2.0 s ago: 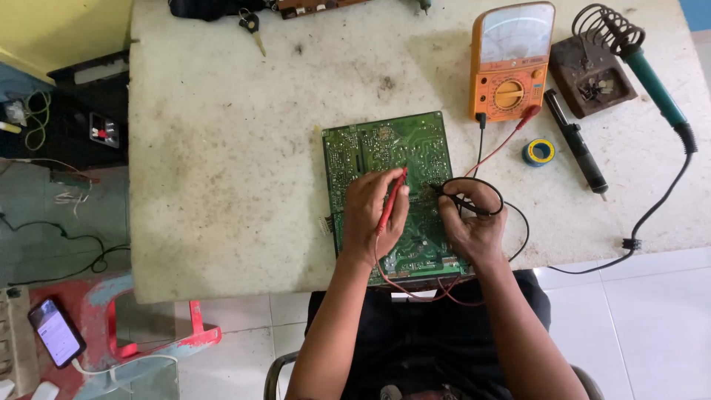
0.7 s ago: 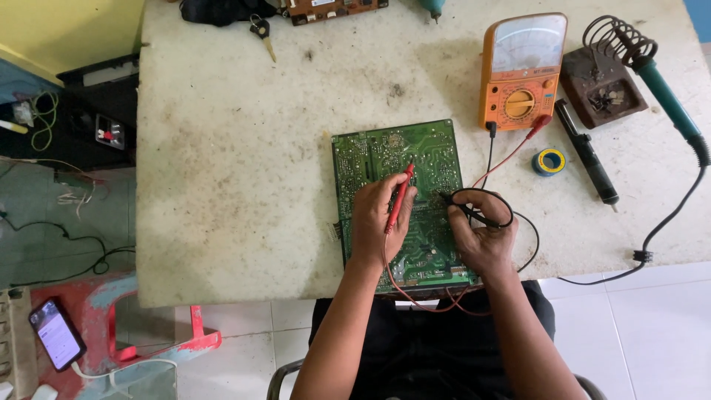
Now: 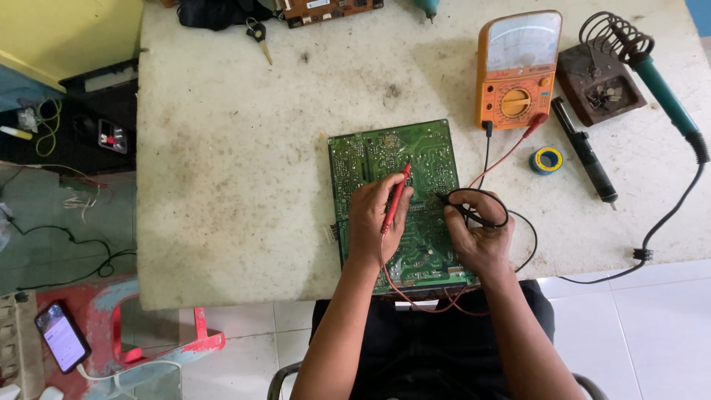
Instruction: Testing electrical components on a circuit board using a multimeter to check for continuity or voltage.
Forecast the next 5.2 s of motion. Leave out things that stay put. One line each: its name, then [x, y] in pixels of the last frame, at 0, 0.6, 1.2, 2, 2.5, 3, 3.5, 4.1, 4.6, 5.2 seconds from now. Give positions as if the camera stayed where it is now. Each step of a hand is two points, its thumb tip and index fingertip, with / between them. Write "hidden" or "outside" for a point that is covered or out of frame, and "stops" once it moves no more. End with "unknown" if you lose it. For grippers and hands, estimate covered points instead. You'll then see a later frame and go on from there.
red multimeter probe: [396, 199] [374, 205] [378, 205] [373, 208] [370, 209] [372, 208] [371, 206] [372, 209] [389, 199] [389, 199]
left hand: [413, 189]/[408, 178] [389, 188]/[384, 184] [393, 188]/[390, 185] [384, 192]/[382, 188] [385, 193]/[383, 191] [384, 193]/[384, 191] [384, 191]/[384, 189] [384, 193]/[384, 191] [391, 189]/[396, 174] [391, 189]/[396, 175]

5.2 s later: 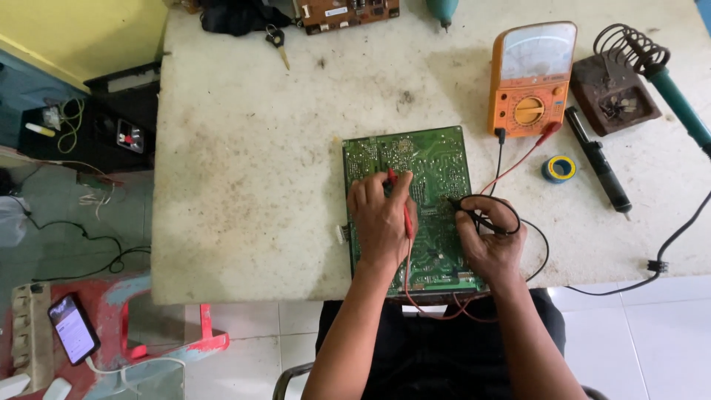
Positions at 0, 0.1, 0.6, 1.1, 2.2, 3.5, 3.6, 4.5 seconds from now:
red multimeter probe: [401, 202] [400, 204] [378, 227] [376, 232] stops
black multimeter probe: [474, 216] [475, 215] [476, 216] [476, 217] [477, 218] [590, 215] [605, 215] [525, 226]
left hand: [403, 193]/[408, 179] [403, 194]/[406, 186] [392, 217]/[390, 200] [393, 223]/[394, 211] stops
right hand: [459, 213]/[463, 204] [460, 212]/[463, 204] [460, 211]/[463, 204] [460, 211]/[463, 203] [460, 212]/[463, 207] [697, 207]/[674, 165] [645, 229]/[598, 175] [506, 208]/[508, 206]

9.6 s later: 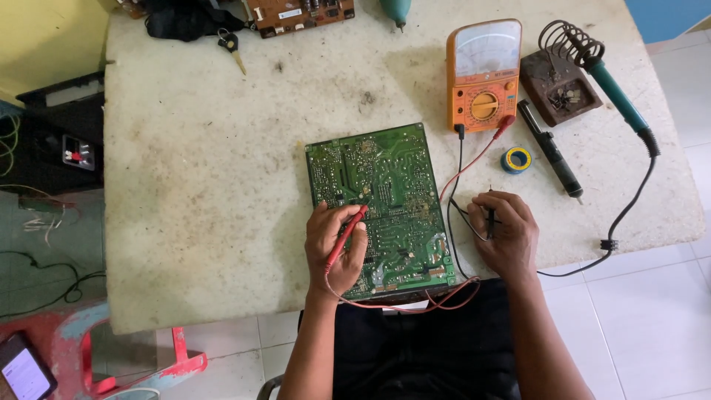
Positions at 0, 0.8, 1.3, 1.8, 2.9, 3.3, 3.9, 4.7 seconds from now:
red multimeter probe: [345, 236] [345, 232] [345, 233] [348, 229] [349, 230] [349, 228] [350, 227] [346, 220]
black multimeter probe: [491, 217] hidden hidden hidden [422, 212] stops
left hand: [362, 224]/[361, 209] [362, 220]/[364, 214] [361, 221]/[360, 210] [365, 218]/[366, 210] [370, 220]/[368, 205] [369, 218]/[368, 205] [371, 216]/[371, 203] [366, 209]/[369, 200]
right hand: [472, 206]/[474, 201] [483, 108]/[489, 96] [479, 109]/[489, 101] [489, 104]/[489, 101] [398, 214]/[403, 203] stops

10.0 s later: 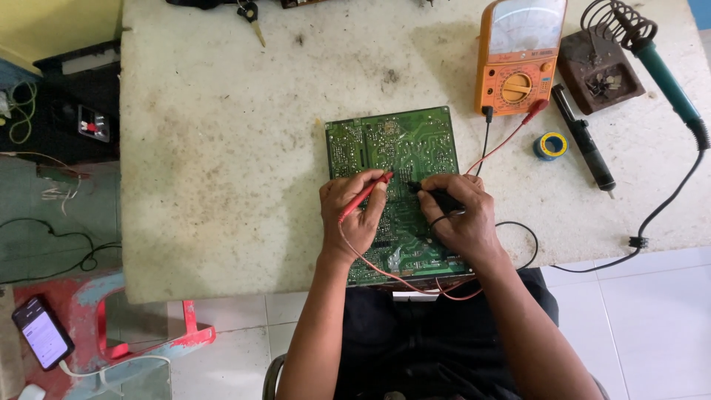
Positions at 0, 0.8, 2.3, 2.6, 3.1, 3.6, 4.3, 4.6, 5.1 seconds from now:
left hand: [382, 185]/[385, 176] [385, 195]/[389, 183] [387, 199]/[389, 188] [389, 198]/[393, 186] stops

